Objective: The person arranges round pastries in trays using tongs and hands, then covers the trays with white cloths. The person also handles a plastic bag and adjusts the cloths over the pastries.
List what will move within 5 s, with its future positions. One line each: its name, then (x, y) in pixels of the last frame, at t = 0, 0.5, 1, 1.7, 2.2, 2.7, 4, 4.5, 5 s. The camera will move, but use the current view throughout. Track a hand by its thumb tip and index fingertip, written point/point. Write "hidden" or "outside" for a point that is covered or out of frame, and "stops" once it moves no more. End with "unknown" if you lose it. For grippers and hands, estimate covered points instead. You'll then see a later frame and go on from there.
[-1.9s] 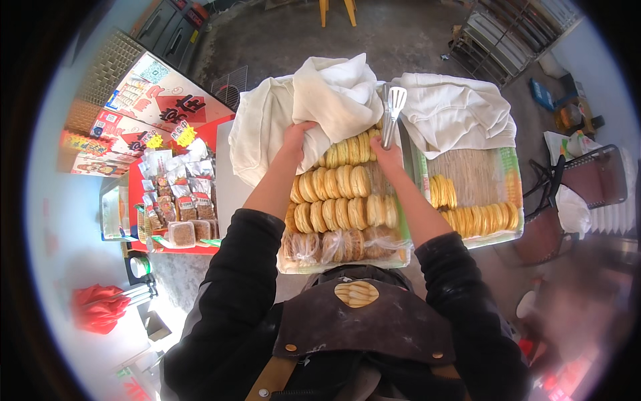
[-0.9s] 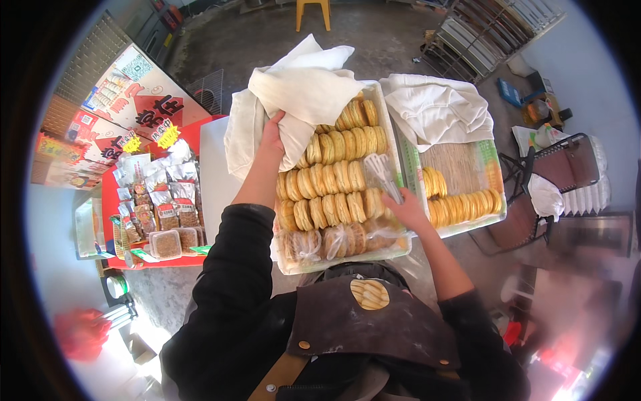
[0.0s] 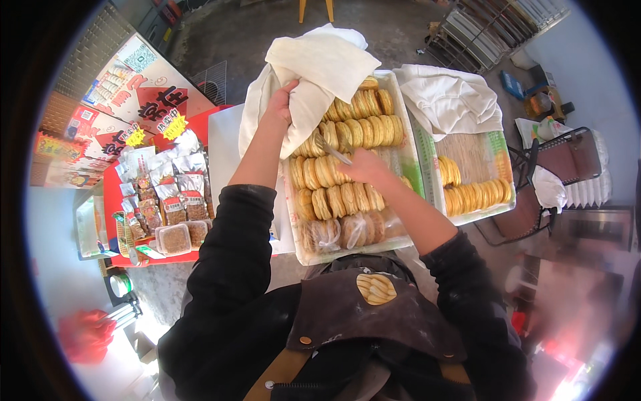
metal tongs: (333, 150) (326, 150) (331, 147) (318, 148) (343, 147) (392, 176) (358, 147) (356, 139) (384, 84)
cream cotton cloth: (306, 83) (304, 82) (305, 82) (308, 83) (308, 84) (309, 87) (319, 70) (316, 62) (310, 63)
round golden pastry: (317, 142) (315, 142) (319, 141) (316, 143) (332, 136) (387, 161) stops
left hand: (298, 78)/(311, 79) (299, 81)/(312, 79) (299, 80)/(313, 80) (301, 81)/(314, 81) (299, 81)/(314, 81) (301, 83)/(314, 84) (309, 60)/(315, 66) (304, 47)/(310, 54) (290, 52)/(301, 58)
right hand: (339, 168)/(357, 166) (331, 164)/(352, 169) (340, 162)/(351, 167) (322, 159)/(327, 160) (342, 162)/(357, 166) (393, 186)/(413, 184) (358, 161)/(377, 157) (356, 153)/(375, 152) (398, 95)/(402, 83)

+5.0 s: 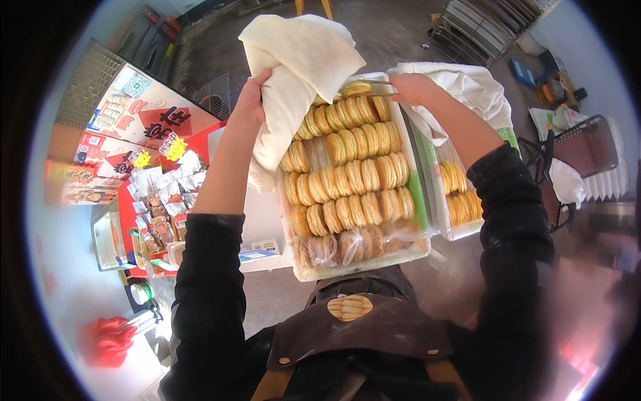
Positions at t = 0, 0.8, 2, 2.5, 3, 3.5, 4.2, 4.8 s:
metal tongs: (377, 88) (364, 85) (341, 145) (343, 88) (357, 106) (344, 157) (334, 159) (339, 172)
round golden pastry: (357, 90) (355, 91) (320, 150) (327, 147) stops
round golden pastry: hidden hidden (325, 98) (326, 99) (324, 104) (316, 150) (315, 150) (325, 149)
left hand: (270, 68)/(285, 71) (267, 77)/(282, 77) (264, 71)/(281, 71) (260, 76)/(277, 73) (259, 76)/(277, 73) (261, 75)/(279, 72) (270, 76)/(287, 73) (276, 76)/(292, 73)
right hand: (392, 99)/(396, 85) (384, 89)/(385, 81) (353, 151)/(364, 154) (363, 94)/(364, 84) (372, 117)/(371, 113) (347, 166)/(363, 177) (335, 159)/(350, 167) (351, 177)/(352, 175)

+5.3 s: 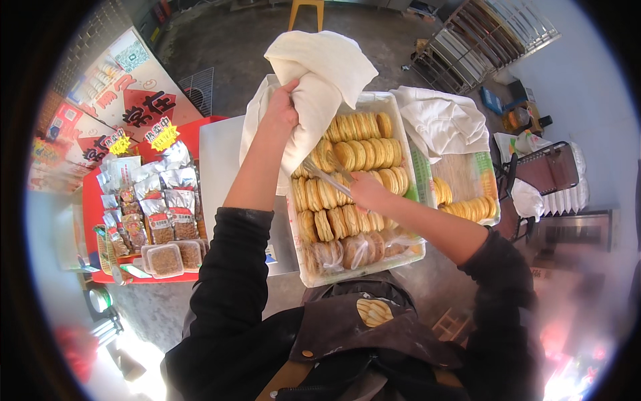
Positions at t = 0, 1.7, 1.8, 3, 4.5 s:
metal tongs: (332, 174) (389, 169) (387, 168) (424, 189) (464, 238)
cream cotton cloth: (311, 85) (309, 86) (309, 85) (324, 126) (357, 224)
left hand: (298, 78)/(310, 79) (300, 77)/(308, 79) (301, 76)/(308, 79) (366, 171)/(367, 138) (297, 311)/(295, 307)
right hand: (352, 193)/(352, 188) (391, 182)/(387, 182) (392, 182)/(388, 183) (424, 209)/(423, 202) (463, 265)/(461, 261)

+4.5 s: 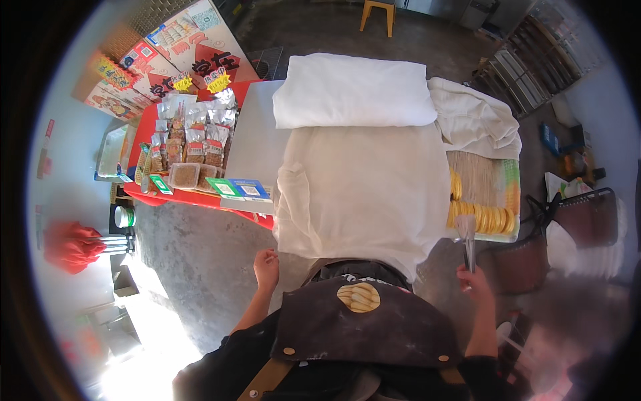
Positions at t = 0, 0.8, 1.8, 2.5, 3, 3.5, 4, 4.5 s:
metal tongs: (469, 244) (427, 209) (428, 59) (443, 165) (454, 78) (430, 196) (377, 215) (375, 220)
cream cotton cloth: (361, 195) (360, 184) (438, 187) stops
white padded quilt: (355, 92) (355, 92) (350, 95) (343, 150) (350, 123) (347, 153) stops
left hand: (275, 257)/(274, 253) (284, 219)/(282, 216) (286, 102)/(277, 97) (268, 239)/(276, 233) (291, 172)/(287, 168) (282, 226)/(277, 224) (323, 231)/(317, 234) (395, 231)/(372, 215)
right hand: (459, 275)/(459, 270) (416, 233)/(422, 231) (414, 83)/(420, 80) (435, 205)/(440, 195) (433, 133)/(438, 125) (422, 228)/(429, 222) (395, 226)/(398, 210) (343, 172)/(335, 175)

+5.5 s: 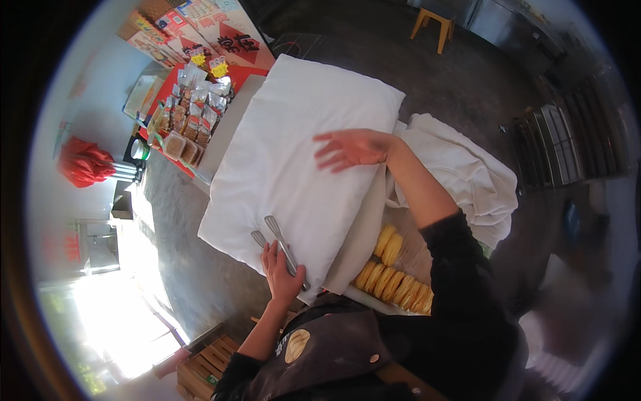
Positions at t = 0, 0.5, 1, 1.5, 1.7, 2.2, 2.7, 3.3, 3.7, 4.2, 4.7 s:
off-white cotton cloth: (463, 175) (449, 176) (453, 189) stops
left hand: (299, 267)/(287, 247) (293, 265)/(284, 246) (335, 286)/(338, 269) (346, 301)/(341, 281) (347, 301)/(338, 284) (365, 307)/(357, 293) (364, 310)/(354, 296) (349, 322)/(340, 308) (345, 321)/(338, 308) stops
right hand: (344, 131)/(330, 127) (483, 185)/(492, 173) (438, 253)/(449, 238) (425, 265)/(427, 265) (434, 257)/(438, 254) (403, 280)/(404, 269) (414, 286)/(414, 271) (409, 253)/(410, 231) (399, 249)/(391, 234) (400, 245)/(398, 238) (399, 244)/(394, 236)

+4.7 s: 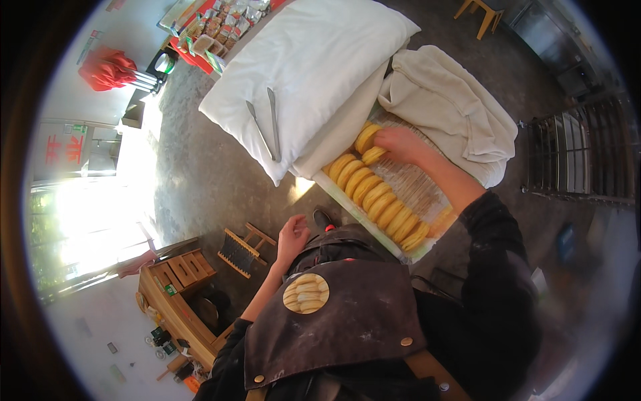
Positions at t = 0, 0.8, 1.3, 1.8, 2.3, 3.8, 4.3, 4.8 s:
off-white cotton cloth: (451, 108) (451, 106) (467, 118) (461, 131) (405, 179) (425, 139) stops
left hand: (307, 229)/(303, 216) (318, 161)/(309, 145) (366, 132)/(352, 118) (441, 111)/(442, 114) (292, 193)/(296, 190) (339, 130)/(321, 129) (417, 72)/(404, 64) (422, 67)/(410, 65)
right hand: (384, 156)/(381, 145) (481, 144)/(485, 137) (520, 170)/(517, 168) (484, 221)/(485, 211) (414, 296)/(409, 283) (533, 208)/(533, 200) (536, 135)/(533, 129) (496, 73)/(494, 73)

